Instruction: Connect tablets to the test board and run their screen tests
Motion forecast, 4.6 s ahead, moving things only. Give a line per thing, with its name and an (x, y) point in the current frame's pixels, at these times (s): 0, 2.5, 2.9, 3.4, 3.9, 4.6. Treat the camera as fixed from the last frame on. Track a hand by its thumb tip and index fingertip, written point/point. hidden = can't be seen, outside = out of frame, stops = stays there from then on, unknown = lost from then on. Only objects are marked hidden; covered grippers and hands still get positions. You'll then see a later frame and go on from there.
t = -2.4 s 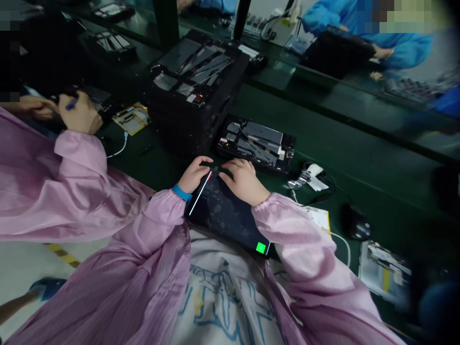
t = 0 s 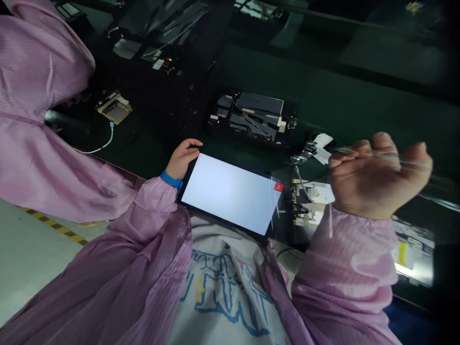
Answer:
black touchscreen tablet: (231, 195) (230, 205) (230, 194) stops
left hand: (201, 152)/(200, 145) (197, 157)/(196, 154) (197, 151)/(197, 147) (199, 151)/(199, 147) stops
right hand: (407, 142)/(375, 143) (274, 192)/(275, 190) (246, 206)/(256, 185) (264, 200)/(281, 175) (259, 224)/(277, 184) (229, 225)/(224, 217)

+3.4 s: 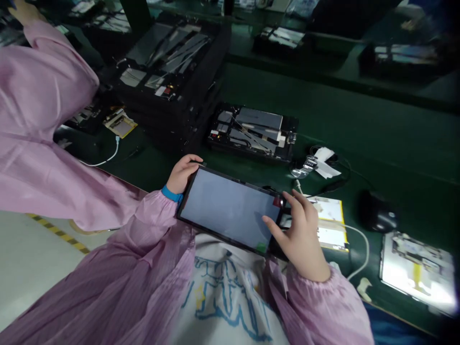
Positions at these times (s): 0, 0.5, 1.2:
right hand: (265, 217)/(282, 192) (261, 241)/(278, 201) (230, 242)/(225, 233)

